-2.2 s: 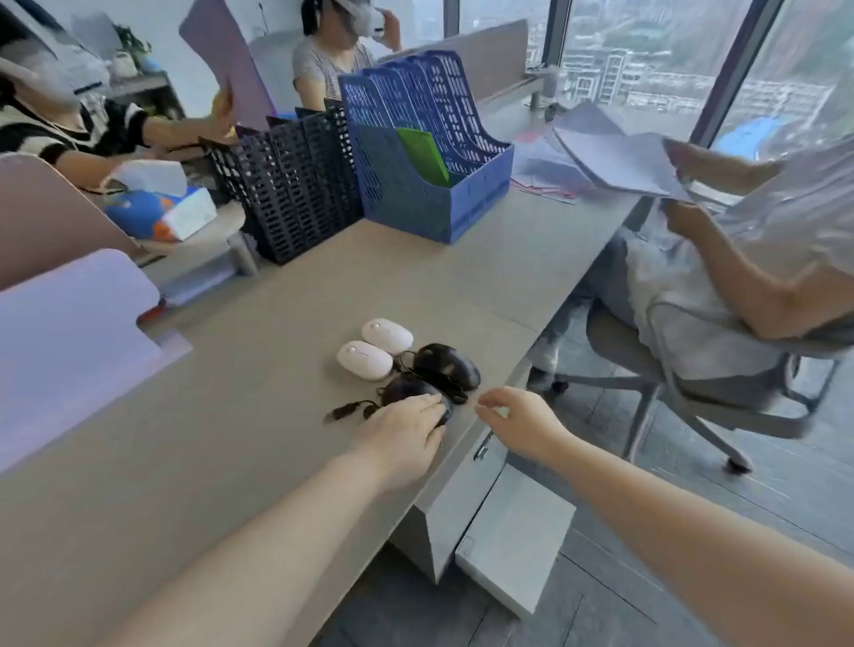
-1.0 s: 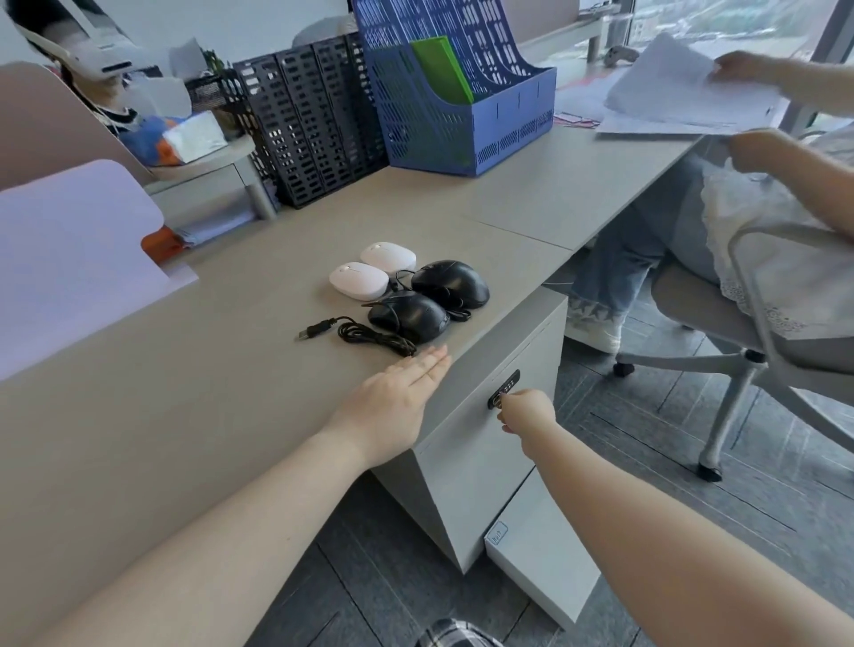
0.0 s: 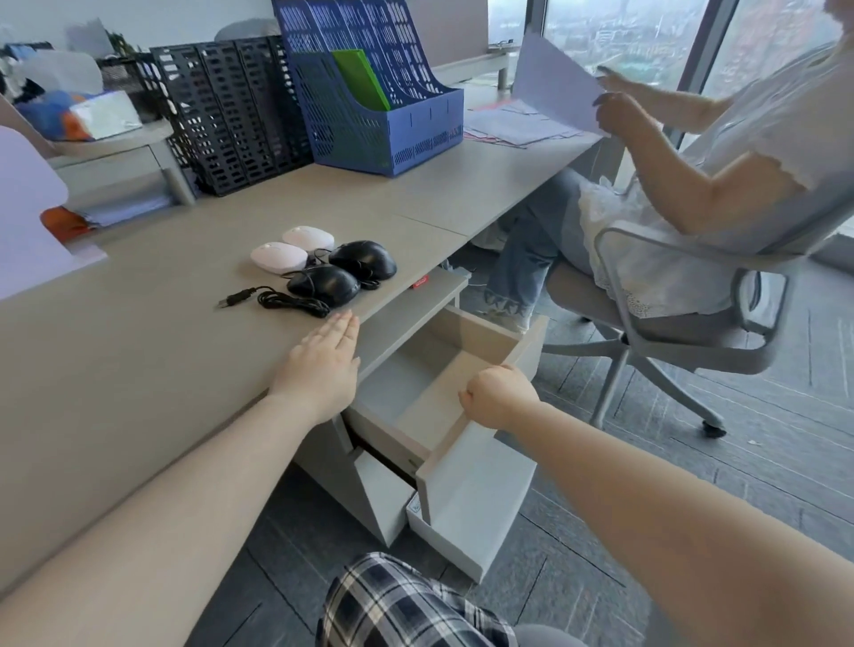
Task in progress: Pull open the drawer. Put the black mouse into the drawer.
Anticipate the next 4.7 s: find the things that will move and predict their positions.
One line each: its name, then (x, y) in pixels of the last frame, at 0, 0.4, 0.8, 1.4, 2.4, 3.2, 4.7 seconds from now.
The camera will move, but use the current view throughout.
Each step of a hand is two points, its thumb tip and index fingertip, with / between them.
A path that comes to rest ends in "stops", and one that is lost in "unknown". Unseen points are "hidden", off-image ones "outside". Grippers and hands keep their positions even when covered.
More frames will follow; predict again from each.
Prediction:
grey cabinet drawer: (451, 406) (478, 419) (492, 428) (492, 450) stops
black wired mouse: (324, 284) (324, 284) (324, 284) (324, 284) (402, 307) (452, 397) (441, 402)
black wired mouse: (363, 260) (363, 260) (363, 260) (363, 260) (422, 270) (464, 365) (467, 379)
left hand: (358, 349)/(351, 305) (358, 356)/(349, 311) (359, 358)/(350, 313) (352, 308)/(309, 266) (427, 323)/(396, 283) (473, 409)/(449, 374) (412, 296)/(404, 300)
right hand: (466, 384)/(484, 408) (533, 415)/(558, 436) (564, 427)/(579, 445) (443, 328)/(447, 340) (420, 285)/(422, 257) (465, 377)/(468, 348) (435, 299)/(440, 312)

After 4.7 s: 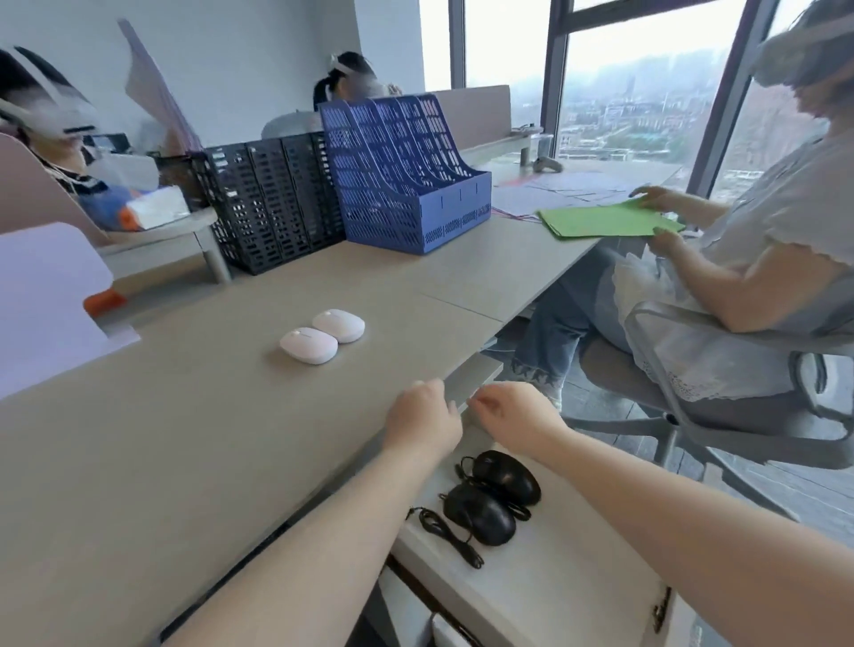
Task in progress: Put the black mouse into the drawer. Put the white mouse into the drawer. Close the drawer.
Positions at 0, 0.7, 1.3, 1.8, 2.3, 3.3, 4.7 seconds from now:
grey cabinet drawer: (560, 554) (560, 554) (560, 554) (560, 554) (560, 554) (560, 554) (472, 503)
white wireless mouse: (308, 345) (311, 343) (320, 361) (421, 413) (543, 556) (553, 563) (430, 484)
white wireless mouse: (339, 326) (333, 320) (350, 336) (465, 378) (557, 498) (546, 516) (458, 458)
left hand: (448, 396)/(438, 398) (340, 349)/(275, 323) (350, 369)/(287, 336) (464, 430)/(388, 373) (583, 574)/(509, 496) (583, 602)/(521, 526) (381, 375)/(365, 360)
right hand: (472, 398)/(477, 410) (331, 327)/(352, 302) (341, 348)/(363, 339) (466, 399)/(477, 359) (558, 515)/(571, 485) (550, 532)/(566, 514) (531, 448)/(565, 432)

